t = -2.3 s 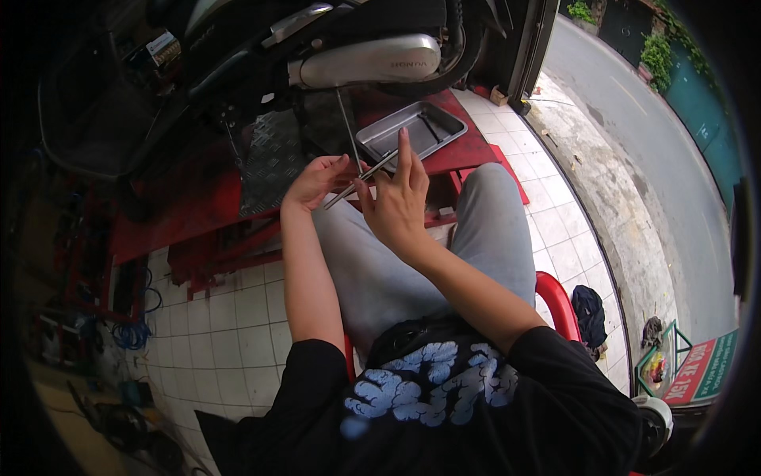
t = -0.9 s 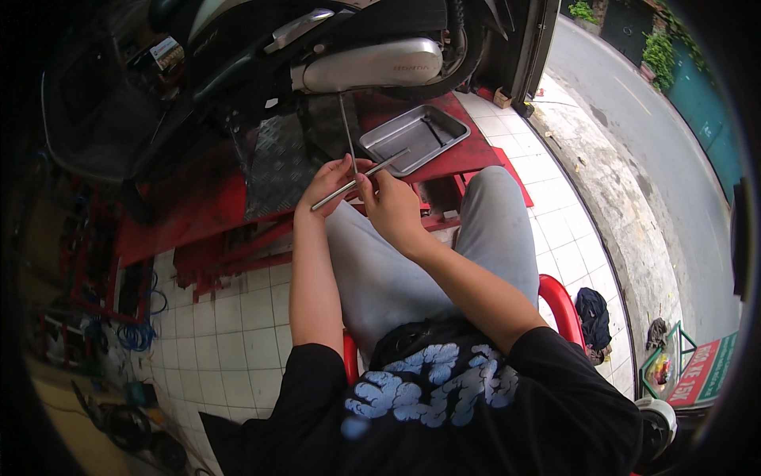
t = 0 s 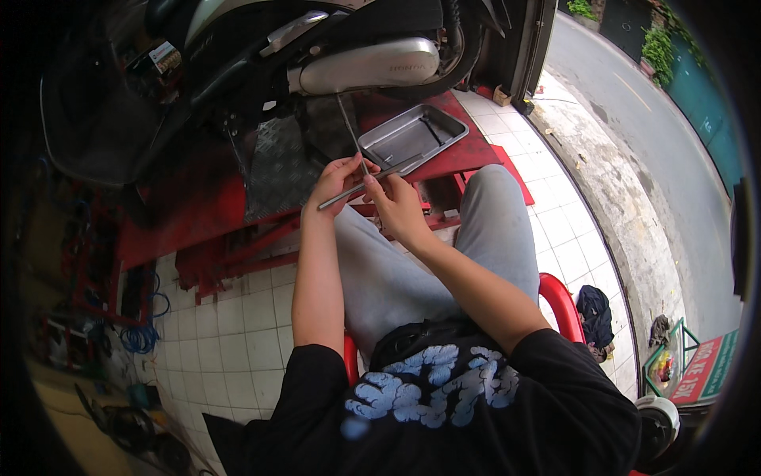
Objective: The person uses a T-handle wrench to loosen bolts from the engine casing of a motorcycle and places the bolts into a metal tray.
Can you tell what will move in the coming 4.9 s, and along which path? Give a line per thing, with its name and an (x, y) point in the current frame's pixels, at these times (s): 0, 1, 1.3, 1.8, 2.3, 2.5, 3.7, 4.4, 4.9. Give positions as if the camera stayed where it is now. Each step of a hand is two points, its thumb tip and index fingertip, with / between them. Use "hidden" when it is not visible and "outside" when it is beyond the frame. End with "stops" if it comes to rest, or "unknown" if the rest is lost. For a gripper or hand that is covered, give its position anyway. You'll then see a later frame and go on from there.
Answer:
metal T-handle wrench: (358, 149) (359, 151) (357, 147) (358, 145) (354, 154) (356, 154) (342, 146) (347, 140) (379, 148)
left hand: (356, 152)/(370, 166) (363, 153)/(372, 161) (357, 151)/(371, 158) (362, 154)/(371, 165) (356, 159)/(368, 174) (357, 158)/(370, 172) (340, 139)/(356, 153) (343, 133)/(360, 152) (331, 116)/(334, 120)
right hand: (369, 180)/(369, 181) (369, 180)/(376, 196) (369, 172)/(370, 189) (372, 189)/(360, 165) (361, 216)/(343, 189) (362, 209)/(351, 185) (341, 243)/(333, 201) (338, 177)/(334, 164) (406, 182)/(402, 174)

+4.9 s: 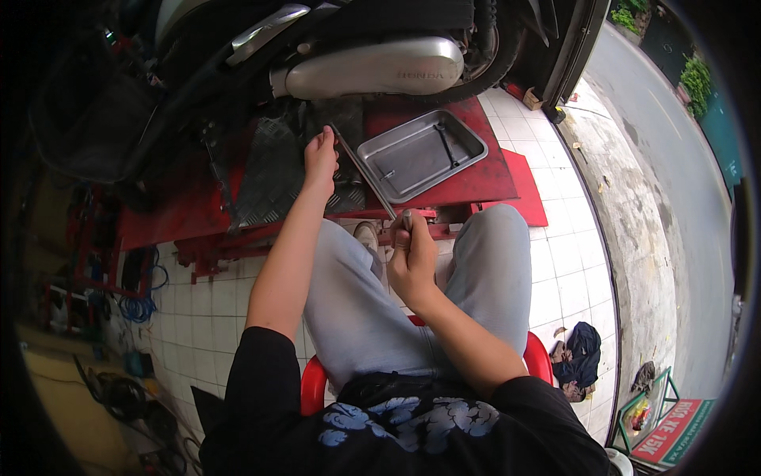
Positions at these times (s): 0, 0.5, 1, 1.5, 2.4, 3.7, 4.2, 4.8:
metal T-handle wrench: (372, 183) (418, 164) (427, 157) (435, 148) (449, 152) stops
left hand: (329, 124)/(336, 125) (338, 98)/(326, 106) (341, 103)/(331, 113) (338, 109)/(327, 110) (338, 99)/(330, 110) (335, 103)/(328, 109) (338, 102)/(328, 109) (345, 103)/(336, 109)
right hand: (398, 229)/(394, 220) (442, 202)/(436, 214) (451, 198)/(442, 204) (462, 143)/(453, 151) (493, 152)/(487, 157) stops

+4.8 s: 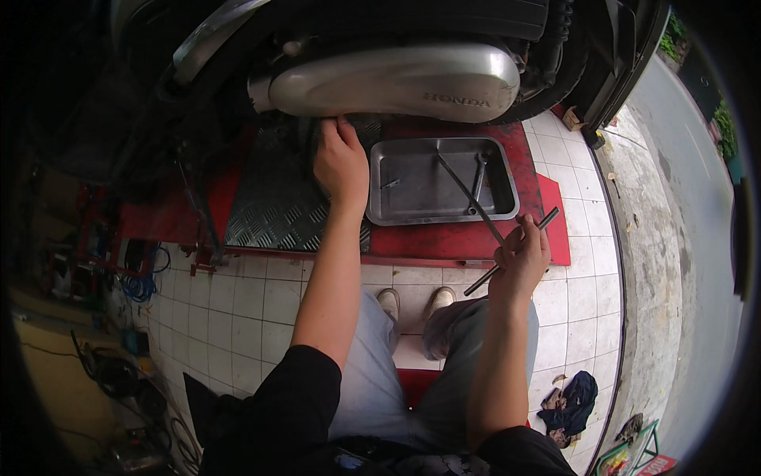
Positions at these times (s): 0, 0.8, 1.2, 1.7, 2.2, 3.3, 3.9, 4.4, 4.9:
left hand: (351, 118)/(339, 124) (340, 115)/(342, 118) (333, 118)/(345, 122) (335, 116)/(340, 118) (333, 128)/(339, 122) (351, 125)/(349, 126) (368, 128)/(363, 131) (353, 119)/(347, 121) (363, 125)/(355, 130)

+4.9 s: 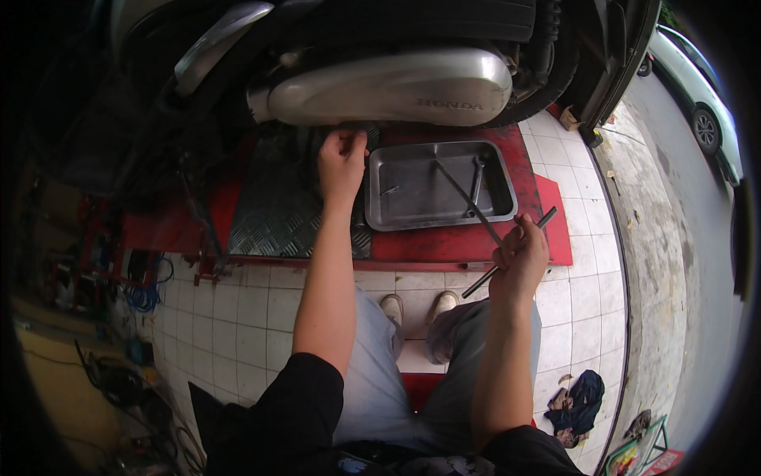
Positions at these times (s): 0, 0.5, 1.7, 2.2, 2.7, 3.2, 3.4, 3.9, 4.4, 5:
metal T-handle wrench: (474, 207) (474, 207) (473, 207) (475, 209) (476, 207) (483, 205) stops
left hand: (360, 132)/(352, 137) (354, 131)/(350, 138) (328, 129)/(344, 145) (361, 161)/(369, 177) (370, 154)/(362, 169) (263, 84)/(253, 91) (266, 77)/(257, 85) (263, 75)/(251, 83) (265, 78)/(251, 86) (260, 78)/(245, 83)
right hand: (527, 216)/(519, 217) (527, 216)/(518, 217) (527, 216)/(517, 217) (527, 216)/(518, 217) (525, 212)/(518, 232) (532, 208)/(527, 228) stops

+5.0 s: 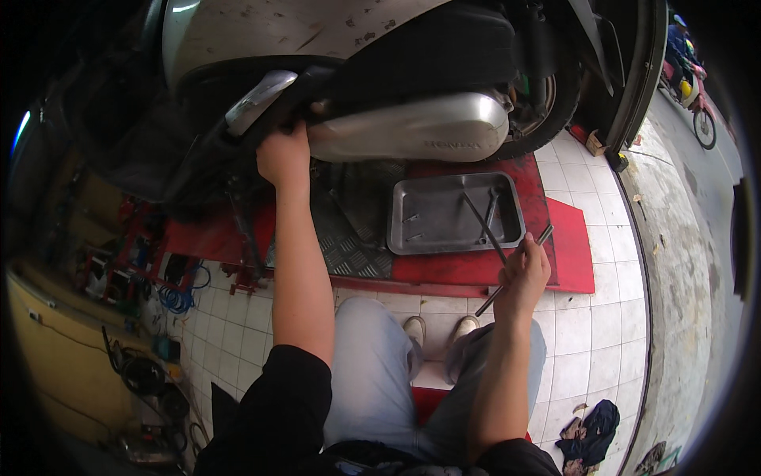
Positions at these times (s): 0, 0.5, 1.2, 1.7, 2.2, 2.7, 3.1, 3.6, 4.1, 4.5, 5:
metal T-handle wrench: (490, 232) (493, 237) (491, 230) (486, 227) (476, 219) (454, 230) (370, 233) (299, 214) (282, 235) (256, 239) (265, 237)
left hand: (298, 118)/(286, 121) (298, 118)/(289, 121) (296, 116)/(286, 123) (302, 119)/(291, 125) (304, 115)/(297, 126) (425, 224)/(432, 247) (397, 247)/(417, 265) (291, 206)/(311, 226) (274, 210)/(281, 227) (253, 217)/(250, 238) (261, 211)/(259, 232)
right hand: (531, 235)/(525, 252) (529, 234)/(523, 253) (508, 220)/(502, 237) (512, 215)/(506, 228) (509, 217)/(507, 223) (497, 253)/(489, 277) (402, 369)/(406, 347) (337, 343)/(333, 286) (337, 325)/(332, 290) (327, 332)/(320, 306) (318, 344)/(312, 293)

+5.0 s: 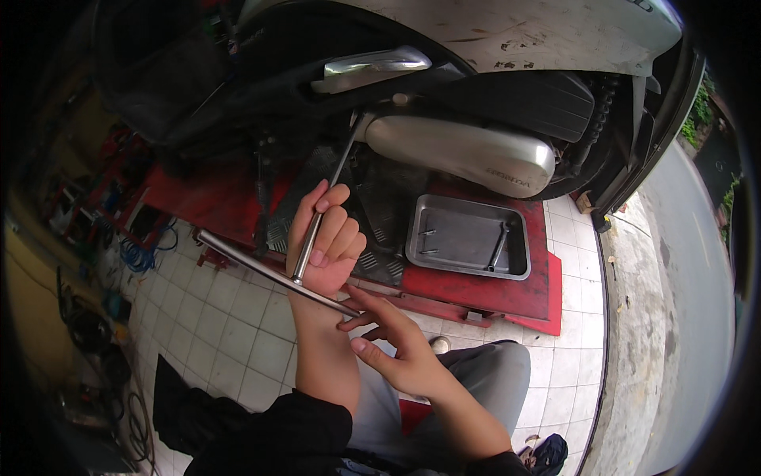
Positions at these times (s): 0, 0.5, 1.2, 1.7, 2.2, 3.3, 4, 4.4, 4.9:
metal T-handle wrench: (317, 217) (302, 214) (315, 222) (323, 221) (330, 219) (320, 227) (327, 220) (324, 219) (318, 215)
left hand: (317, 186)/(316, 210) (305, 184)/(299, 206) (312, 186)/(314, 218) (322, 182)/(326, 215) (307, 178)/(334, 211) (316, 184)/(319, 220) (321, 177)/(334, 212) (319, 178)/(331, 209) (317, 175)/(319, 204)
right hand: (353, 347)/(353, 290) (428, 372)/(380, 278) (394, 383)/(373, 295) (350, 363)/(350, 302) (336, 366)/(341, 299) (385, 391)/(396, 298) (354, 338)/(349, 303) (341, 344)/(337, 298) (485, 408)/(437, 349)

